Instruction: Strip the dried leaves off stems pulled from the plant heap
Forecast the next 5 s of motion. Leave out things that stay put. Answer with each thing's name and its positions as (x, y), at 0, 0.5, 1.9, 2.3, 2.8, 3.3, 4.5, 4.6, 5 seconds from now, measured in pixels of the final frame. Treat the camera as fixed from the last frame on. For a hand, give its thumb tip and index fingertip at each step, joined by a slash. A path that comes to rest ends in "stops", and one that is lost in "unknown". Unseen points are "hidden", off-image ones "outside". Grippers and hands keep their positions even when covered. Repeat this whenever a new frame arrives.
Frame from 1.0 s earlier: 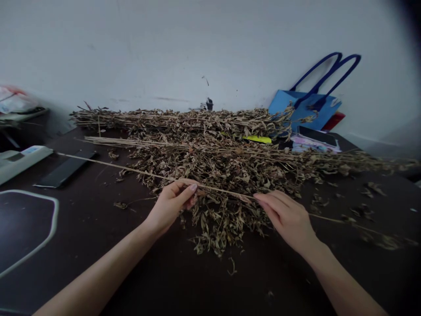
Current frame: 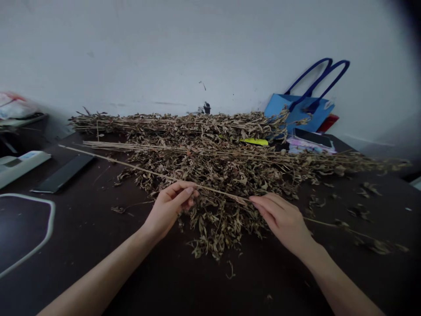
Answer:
long thin dried plant stem: (220, 192) (217, 195) (197, 208) (193, 190) (185, 181) (185, 184) (180, 186) (180, 187) (169, 194)
left hand: (193, 190)/(196, 187) (197, 195)/(198, 192) (211, 210)/(213, 204) (193, 188)/(193, 189) (181, 179)/(182, 179) (185, 182)/(188, 179) (195, 194)/(197, 190) (197, 196)/(199, 191) (208, 208)/(211, 203)
right hand: (259, 206)/(250, 200) (256, 208)/(247, 203) (246, 221)/(236, 215) (283, 201)/(276, 193) (275, 204)/(273, 207) (267, 208)/(264, 211) (264, 209)/(256, 207) (261, 211)/(253, 208) (252, 218)/(243, 217)

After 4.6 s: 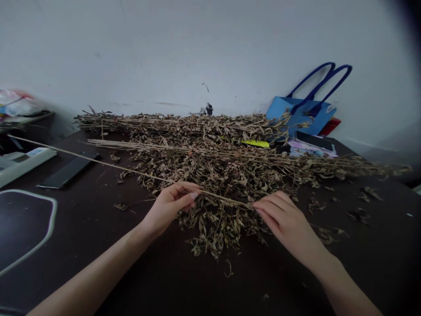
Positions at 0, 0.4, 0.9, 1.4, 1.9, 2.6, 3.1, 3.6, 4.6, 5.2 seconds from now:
long thin dried plant stem: (181, 186) (170, 193) (167, 198) (167, 196) (167, 197) (164, 184) (163, 181) (160, 182) (155, 191) (155, 184)
left hand: (198, 195)/(200, 191) (208, 207)/(211, 202) (214, 215)/(214, 219) (207, 211)/(206, 218) (214, 212)/(211, 215) (197, 192)/(193, 197) (193, 188)/(189, 192) (201, 198)/(201, 196) (207, 204)/(206, 219) (210, 206)/(209, 217)
right hand: (260, 212)/(252, 209) (251, 219)/(242, 217) (245, 224)/(237, 225) (245, 223)/(237, 224) (242, 225)/(232, 221) (269, 206)/(262, 204) (260, 212)/(259, 219) (254, 218)/(254, 225) (248, 222)/(252, 231) (241, 223)/(239, 227)

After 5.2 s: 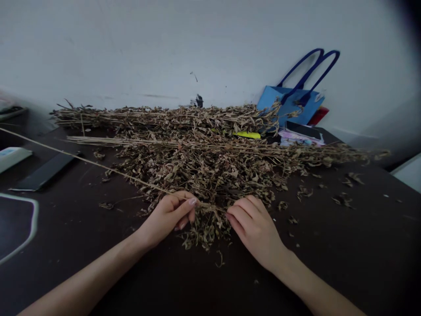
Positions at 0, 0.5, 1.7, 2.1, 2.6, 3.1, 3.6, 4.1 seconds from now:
long thin dried plant stem: (138, 180) (136, 179) (136, 182) (136, 179) (138, 174) (137, 172) stops
left hand: (198, 199)/(198, 210) (200, 202)/(203, 211) (201, 205)/(198, 210) (203, 209)/(204, 213) (203, 210)/(202, 213) (206, 211)/(204, 216) (197, 200)/(199, 207) (195, 198)/(197, 202)
right hand: (231, 214)/(229, 218) (230, 214)/(227, 218) (229, 216)/(226, 217) (229, 217)/(225, 216) (227, 220)/(225, 225) (226, 222)/(229, 227) (243, 207)/(238, 212) (238, 220)/(236, 226)

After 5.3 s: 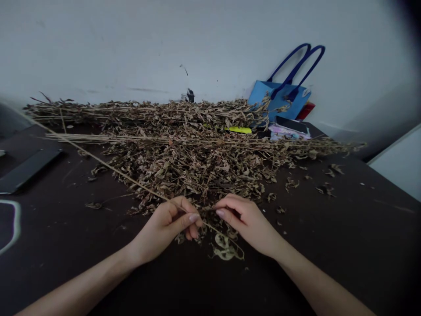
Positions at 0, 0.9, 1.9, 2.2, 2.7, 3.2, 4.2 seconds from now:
long thin dried plant stem: (124, 176) (123, 162) (123, 167) (124, 160) (123, 165) (121, 166) (119, 167)
left hand: (200, 214)/(198, 222) (191, 198)/(190, 208) (194, 202)/(195, 209) (196, 205)/(197, 199) (203, 217)/(202, 208) (203, 220)/(202, 209) (198, 209)/(198, 212)
right hand: (219, 211)/(217, 216) (219, 218)/(210, 205) (217, 223)/(211, 218) (216, 220)/(211, 223) (213, 222)/(212, 224) stops

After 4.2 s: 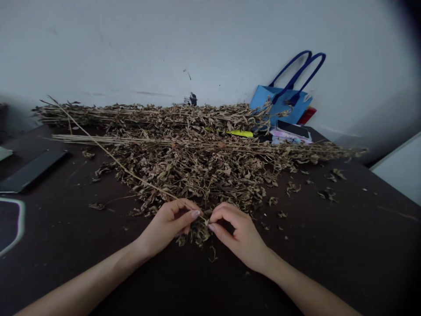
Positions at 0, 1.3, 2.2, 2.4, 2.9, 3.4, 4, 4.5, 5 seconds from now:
left hand: (200, 211)/(200, 215) (196, 205)/(199, 211) (198, 209)/(199, 216) (198, 210)/(200, 216) (200, 213)/(201, 219) (198, 207)/(199, 216) (198, 209)/(198, 217) (198, 209)/(199, 217) (197, 204)/(195, 212)
right hand: (214, 225)/(212, 227) (219, 224)/(210, 214) (214, 226)/(205, 222) (214, 224)/(208, 225) (213, 218)/(215, 225) (218, 213)/(215, 219) (213, 230)/(211, 229) (211, 229)/(215, 230) (216, 214)/(217, 219)

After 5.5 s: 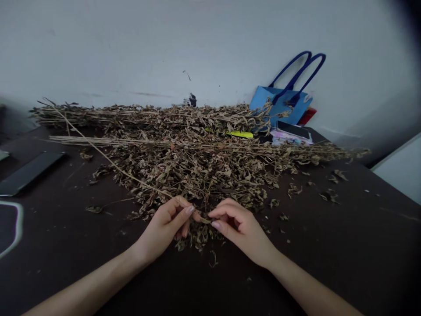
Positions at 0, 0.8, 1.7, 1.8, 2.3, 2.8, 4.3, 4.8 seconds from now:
long thin dried plant stem: (120, 169) (120, 170) (119, 170) (119, 170) (121, 172) (121, 170) (120, 167) (107, 177)
left hand: (196, 207)/(195, 215) (194, 205)/(194, 213) (194, 206)/(195, 214) (195, 208)/(196, 216) (201, 219)/(201, 226) (205, 221)/(203, 228) (198, 211)/(201, 218) (188, 202)/(194, 208)
right hand: (216, 223)/(210, 219) (215, 222)/(212, 225) (223, 213)/(211, 209) (222, 215)/(210, 210) (219, 228)/(207, 234) (213, 230)/(205, 229) (214, 231)/(201, 228) (224, 221)/(211, 222)

